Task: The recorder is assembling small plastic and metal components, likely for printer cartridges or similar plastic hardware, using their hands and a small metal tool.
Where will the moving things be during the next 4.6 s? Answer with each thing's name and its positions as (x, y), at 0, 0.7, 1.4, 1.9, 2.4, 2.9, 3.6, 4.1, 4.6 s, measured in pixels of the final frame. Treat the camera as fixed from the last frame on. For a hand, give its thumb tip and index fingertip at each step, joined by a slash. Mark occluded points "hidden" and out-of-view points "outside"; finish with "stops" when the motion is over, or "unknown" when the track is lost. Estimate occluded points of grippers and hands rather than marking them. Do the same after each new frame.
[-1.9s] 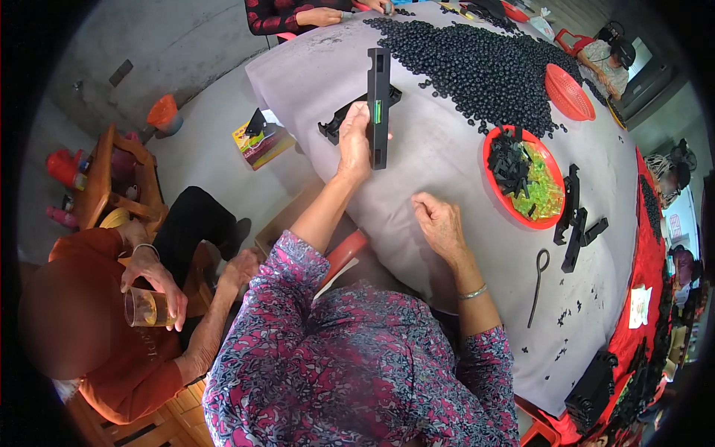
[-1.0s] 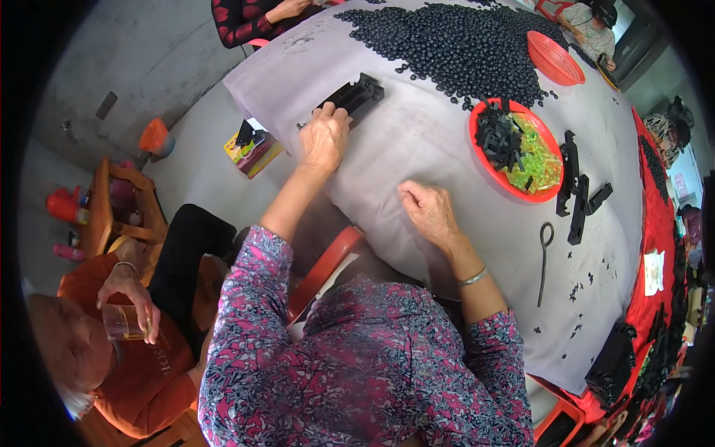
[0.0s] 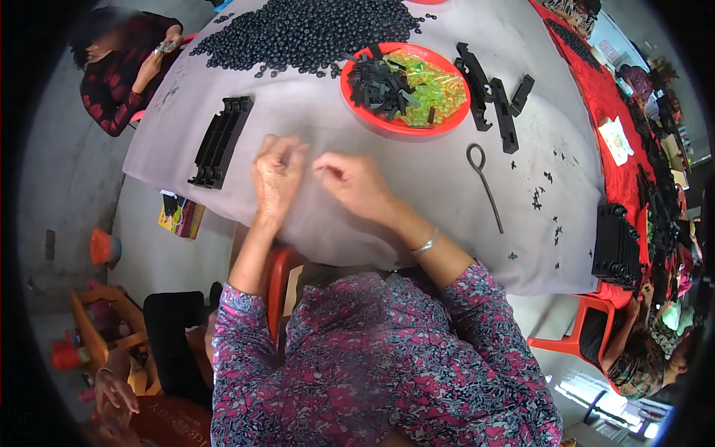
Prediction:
black plastic level housing: (476, 98) (474, 97) (499, 115) (380, 178) (387, 181) (411, 192) (408, 190) (401, 204) (400, 203)
left hand: (300, 150)/(298, 143) (352, 180)/(353, 176) (355, 180)/(355, 172) (339, 162)/(342, 142) (356, 182)/(347, 150) (379, 214)/(380, 185) (406, 233)/(409, 190) (389, 216)/(390, 191) (389, 215)/(391, 191)
right hand: (319, 172)/(316, 168) (473, 125)/(487, 113) (529, 147)/(522, 140) (445, 218)/(440, 200) (451, 209)/(445, 195) (468, 191)/(471, 172) (427, 201)/(425, 203) (425, 134)/(424, 132) (407, 118)/(416, 114)

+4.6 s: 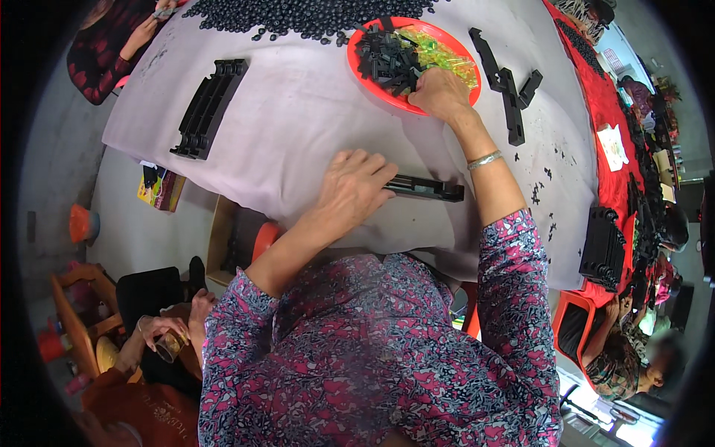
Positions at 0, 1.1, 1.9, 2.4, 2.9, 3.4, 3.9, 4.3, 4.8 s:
black plastic level housing: (404, 184) (396, 190) (397, 190) (400, 186) (411, 193) (408, 193) (409, 193) (405, 192) (406, 199)
left hand: (389, 196)/(395, 171) (382, 201)/(394, 176) (388, 200)/(397, 190) (388, 202)/(395, 193) (387, 205)/(394, 195) (385, 200)/(393, 190) (384, 200)/(393, 190) (383, 202)/(389, 190) (386, 200)/(392, 172)
right hand: (414, 96)/(423, 93) (417, 188)/(417, 183) (416, 187)/(420, 182) (415, 190)/(417, 186) (467, 158)/(470, 159) (453, 191)/(455, 180) (427, 216)/(431, 188) (407, 217)/(416, 187) (412, 223)/(417, 195)

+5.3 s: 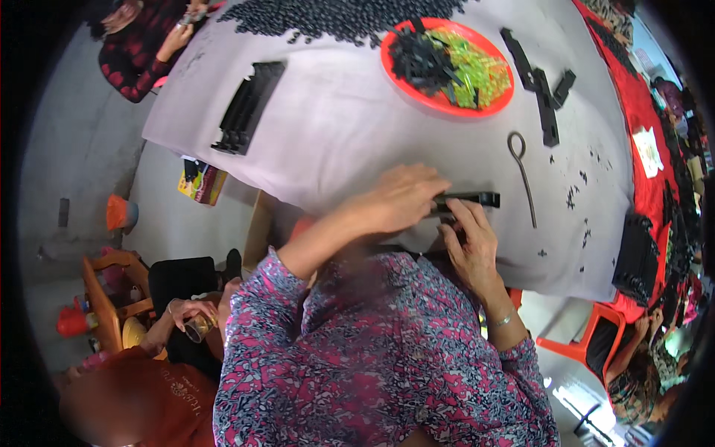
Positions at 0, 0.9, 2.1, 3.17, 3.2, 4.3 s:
left hand: (429, 206)/(444, 185) (435, 207)/(448, 189) (427, 199)/(437, 189) (416, 215)/(421, 184) (413, 217)/(418, 187) (426, 211)/(431, 189)
right hand: (446, 227)/(450, 201) (437, 232)/(441, 199) (429, 226)/(435, 197) (525, 167)/(533, 162) (526, 165)/(534, 161) (544, 134)/(511, 167)

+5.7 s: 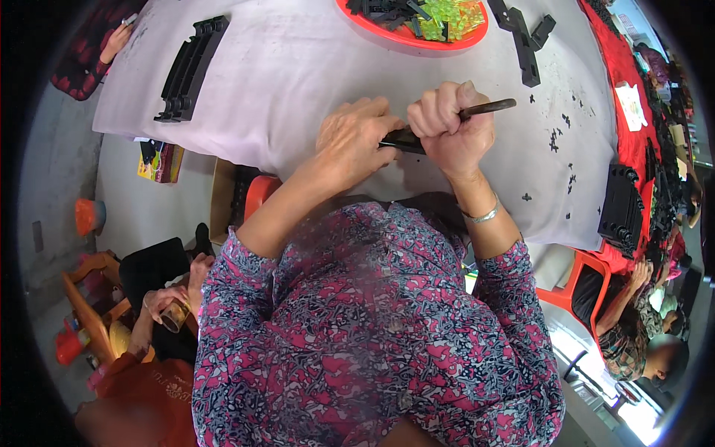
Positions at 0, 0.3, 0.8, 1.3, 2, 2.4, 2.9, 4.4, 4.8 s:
black plastic level housing: (401, 141) (399, 141) (410, 141) (412, 138) (416, 140) (413, 139) (407, 138) (391, 140) (397, 141)
metal rod tool with loop handle: (463, 113) (454, 121) (434, 131) (425, 132) (415, 131) (414, 130) (478, 105) (438, 109) (467, 84)
right hand: (483, 81)/(455, 124) (472, 84)/(450, 129) (477, 98)/(456, 134) (463, 90)/(449, 127) (461, 88)/(448, 128) (460, 91)/(443, 131) (506, 79)/(479, 112) (478, 90)/(458, 126) (508, 70)/(481, 111)

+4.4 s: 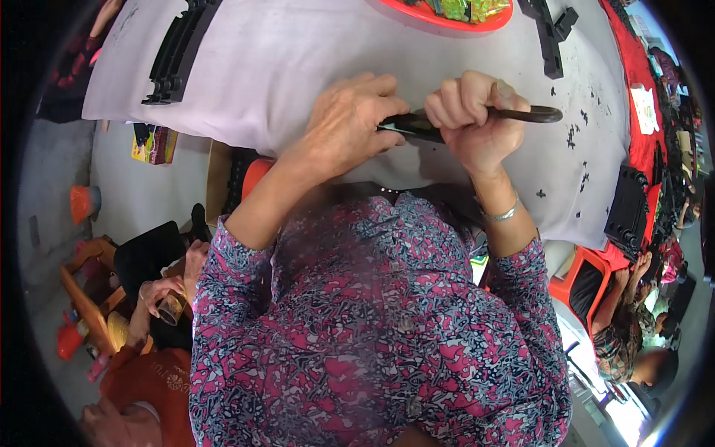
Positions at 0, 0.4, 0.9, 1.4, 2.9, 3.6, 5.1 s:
black plastic level housing: (404, 125) (411, 127) (428, 131) (435, 131) (448, 133) (431, 133) (439, 134)
metal rod tool with loop handle: (490, 112) (529, 87) (551, 112) stops
small green level vial: hidden (412, 122) (422, 125) (434, 126) hidden hidden hidden
small black plastic strip: hidden hidden hidden hidden (456, 107) (442, 130) (442, 130)
left hand: (393, 141)/(400, 110) (394, 140)/(398, 108) (401, 141)/(405, 111) (406, 146)/(409, 107) (436, 124)/(438, 98) (423, 147)/(424, 115) (398, 146)/(427, 135)
right hand: (511, 82)/(482, 118) (544, 64)/(510, 104) (531, 94)/(533, 103) (473, 14)/(477, 5) (480, 104)/(478, 108) (464, 126)/(462, 136) (463, 126)/(464, 133)

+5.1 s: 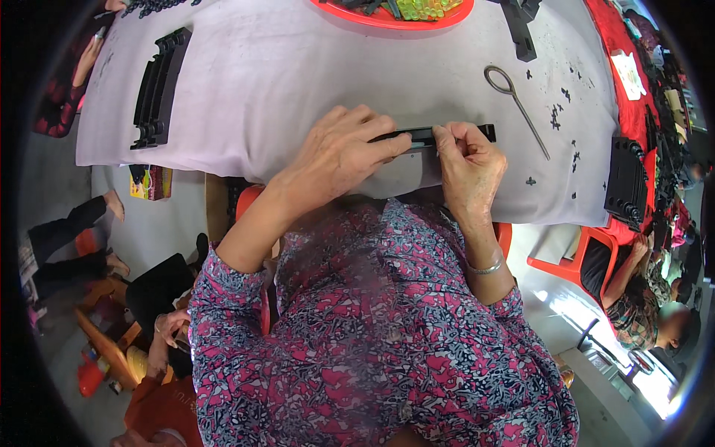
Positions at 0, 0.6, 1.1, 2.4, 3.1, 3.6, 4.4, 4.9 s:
black plastic level housing: (416, 139) (416, 140) (416, 139) (405, 141) (426, 135) (431, 135) stops
metal rod tool with loop handle: (521, 107) (521, 107) (521, 107) (521, 107) (521, 107) (522, 99) (596, 122) (592, 131)
left hand: (378, 157)/(404, 142) (381, 158)/(403, 142) (384, 157)/(405, 141) (382, 167)/(395, 149) (406, 162)/(415, 145) (411, 151)/(420, 139) stops
right hand: (439, 128)/(442, 134) (439, 137)/(441, 134) (429, 155)/(431, 138) (423, 164)/(422, 157) (510, 116)/(514, 105) (496, 83)/(508, 76) (562, 74)/(524, 122) (537, 65)/(508, 121)

